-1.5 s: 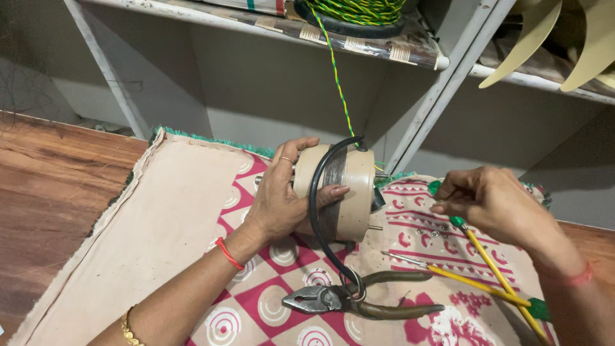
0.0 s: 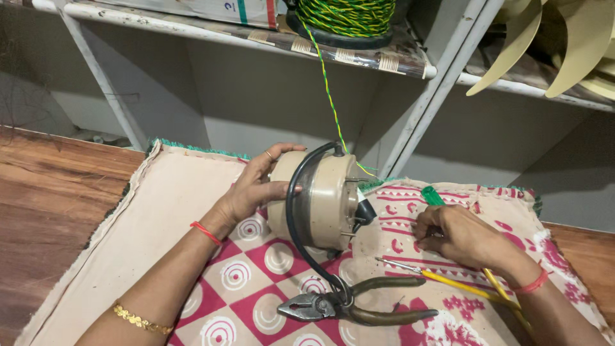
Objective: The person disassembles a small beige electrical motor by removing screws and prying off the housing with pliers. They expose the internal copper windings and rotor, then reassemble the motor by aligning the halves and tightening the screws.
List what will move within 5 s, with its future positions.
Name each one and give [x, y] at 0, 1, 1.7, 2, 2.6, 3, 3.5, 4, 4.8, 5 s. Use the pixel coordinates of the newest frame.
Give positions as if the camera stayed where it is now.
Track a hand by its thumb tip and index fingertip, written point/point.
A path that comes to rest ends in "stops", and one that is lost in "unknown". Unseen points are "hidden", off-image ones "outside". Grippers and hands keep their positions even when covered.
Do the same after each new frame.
beige electric motor: [312, 200] [309, 200] [322, 202] [325, 204] [334, 214] [337, 216] [342, 212] [341, 207] [335, 213] [338, 215]
black and white capacitor: [364, 210] [363, 213] [404, 261] [413, 304] [431, 297] stops
left hand: [293, 191]/[303, 152] [279, 194]/[305, 151] [301, 193]/[313, 152] [312, 194]/[317, 151] [292, 258]/[318, 145] [302, 260]/[325, 162] [309, 260]/[323, 161] [314, 256]/[316, 157] [304, 230]/[294, 209] [301, 228]/[295, 210]
right hand: [418, 246]/[418, 237] [371, 228]/[366, 198] [390, 294]/[395, 278] [419, 297]/[427, 281] [348, 257]/[370, 167] [351, 253]/[365, 170] [362, 245]/[364, 163] [378, 214]/[367, 191] [366, 223]/[381, 185] [368, 223]/[383, 188]

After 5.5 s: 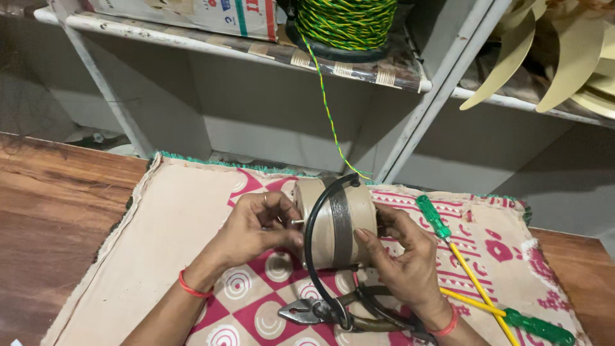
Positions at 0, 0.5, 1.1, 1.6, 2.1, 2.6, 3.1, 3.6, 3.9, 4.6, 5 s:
beige electric motor: [335, 222] [334, 221] [335, 222] [333, 215] [334, 218] [335, 215] [334, 208] stops
pliers with olive handles: [340, 312] [340, 312] [340, 312] [340, 312] [340, 312] [340, 312] [340, 312] [340, 312] [340, 312] [376, 302] [462, 268]
black and white capacitor: [423, 327] [423, 327] [423, 327] [423, 327] [423, 327] [423, 327] [422, 318] [407, 344] outside stops
left hand: [297, 240]/[292, 225] [289, 264]/[288, 230] [292, 266]/[282, 260] [295, 254]/[285, 243] [290, 260]/[285, 249] [300, 251]/[288, 244] [298, 234]/[289, 229] [305, 234]/[292, 230] [306, 233]/[293, 230] [304, 229]/[295, 225] [305, 229]/[297, 223]
right hand: [362, 233]/[372, 208] [385, 246]/[380, 240] [385, 255]/[384, 250] [376, 254]/[374, 250] [379, 253]/[363, 236] [378, 246]/[364, 238] [413, 289]/[405, 275] [411, 327]/[401, 319] [400, 335]/[387, 298] [433, 332]/[401, 283] [490, 312]/[479, 283]

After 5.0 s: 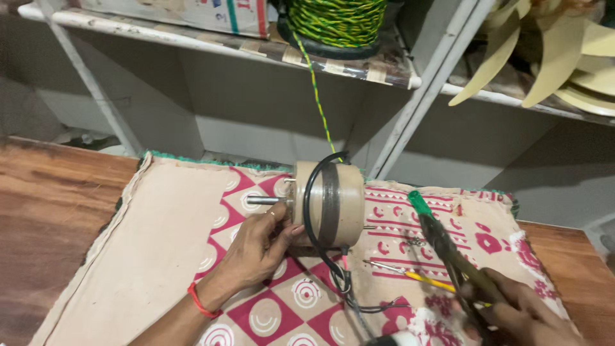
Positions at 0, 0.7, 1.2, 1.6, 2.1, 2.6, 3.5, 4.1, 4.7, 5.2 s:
beige electric motor: [328, 204] [327, 205] [326, 205] [325, 207] [323, 209] [325, 208] [322, 209] [312, 208] [312, 208] [322, 210]
pliers with olive handles: [454, 261] [398, 256] [394, 257] [388, 245] [376, 238] [387, 241] [381, 263] [379, 257] [376, 255] [375, 266]
left hand: [299, 227]/[290, 221] [297, 228]/[284, 231] [295, 229]/[291, 228] [294, 224]/[279, 218] [295, 230]/[279, 220] [295, 234]/[281, 212] [280, 206]/[272, 206] [266, 210]/[267, 207] [266, 211]/[270, 204] [273, 208]/[270, 206]
right hand: [481, 304]/[470, 277] [385, 297]/[388, 283] [390, 300]/[388, 286] [391, 275]/[385, 267] [372, 255]/[368, 250] [389, 259]/[379, 257] [395, 286]/[384, 281] [384, 278]/[379, 278] [380, 280]/[373, 280] [375, 281]/[369, 270]

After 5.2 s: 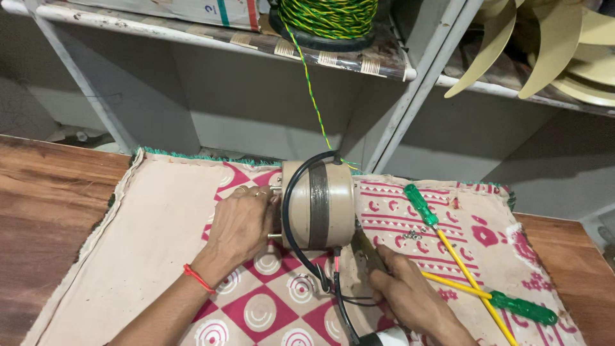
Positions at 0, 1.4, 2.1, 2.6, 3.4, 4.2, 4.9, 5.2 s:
beige electric motor: [318, 205] [321, 206] [320, 211] [320, 216] [321, 217] [322, 217] [323, 234] [323, 233]
left hand: [269, 203]/[266, 202] [288, 165]/[283, 168] [282, 178]/[290, 174] [279, 211]/[288, 178] [274, 224]/[265, 217] [254, 206]/[259, 212] [280, 186]/[281, 190] [277, 182]/[274, 192]
right hand: [372, 274]/[366, 264] [345, 171]/[338, 154] [360, 178]/[336, 170] [363, 202]/[335, 170] [372, 171]/[333, 172] [361, 176]/[335, 172] [355, 190]/[342, 186] [352, 191]/[341, 187]

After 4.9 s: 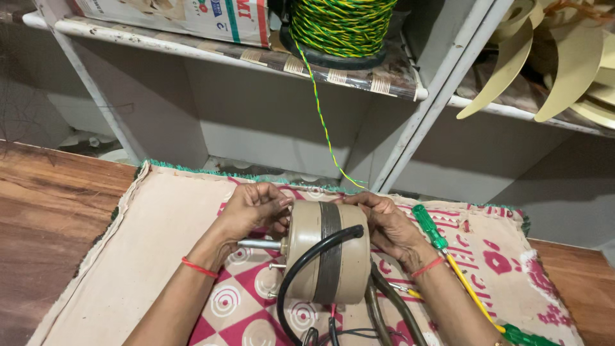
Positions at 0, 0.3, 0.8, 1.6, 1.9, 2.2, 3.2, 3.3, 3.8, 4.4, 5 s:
beige electric motor: [328, 252] [327, 251] [326, 247] [323, 246] [315, 237] [313, 234] [302, 223] [303, 222] [306, 220] [306, 222] [310, 223]
pliers with olive handles: [379, 288] [379, 288] [379, 288] [379, 288] [379, 288] [379, 288] [379, 288] [390, 271] [389, 275] [363, 263] [371, 257]
left hand: [285, 200]/[286, 205] [282, 196]/[279, 206] [281, 196]/[278, 214] [268, 255]/[270, 241] [273, 238]/[270, 230] [270, 239]/[267, 230] [267, 239]/[273, 223] [270, 236]/[275, 219] [272, 235]/[276, 219] stops
right hand: [362, 207]/[349, 202] [359, 208]/[347, 203] [359, 221]/[342, 207] [358, 236]/[346, 211] [353, 239]/[340, 214] [357, 237]/[349, 233] [362, 232]/[374, 223] [371, 261]/[392, 243] [381, 257]/[385, 237] [362, 230]/[359, 225] [369, 232]/[369, 223]

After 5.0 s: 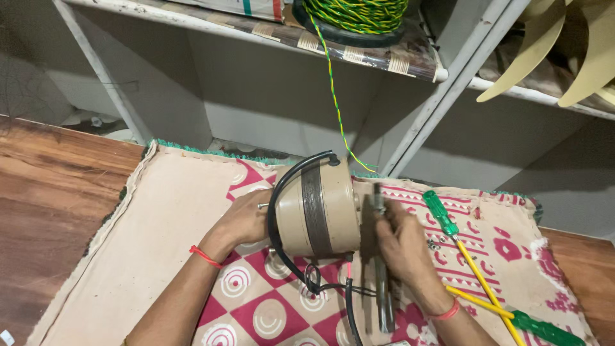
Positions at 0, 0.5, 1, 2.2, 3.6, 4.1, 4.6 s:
beige electric motor: [316, 208] [312, 209] [312, 209] [334, 221] [315, 226] [330, 224] [331, 226]
pliers with olive handles: [381, 242] [373, 246] [377, 243] [390, 277] [389, 241] [392, 267] [392, 267]
left hand: [283, 220]/[284, 201] [285, 219]/[285, 206] [283, 218]/[281, 208] [273, 200]/[275, 192] [306, 186]/[319, 173] [274, 159]/[278, 166] [277, 218]/[286, 211]
right hand: [377, 218]/[376, 209] [366, 217]/[365, 205] [369, 214]/[369, 206] [364, 272]/[390, 243] [379, 245]/[379, 243] [385, 187]/[365, 184] [389, 196]/[348, 178]

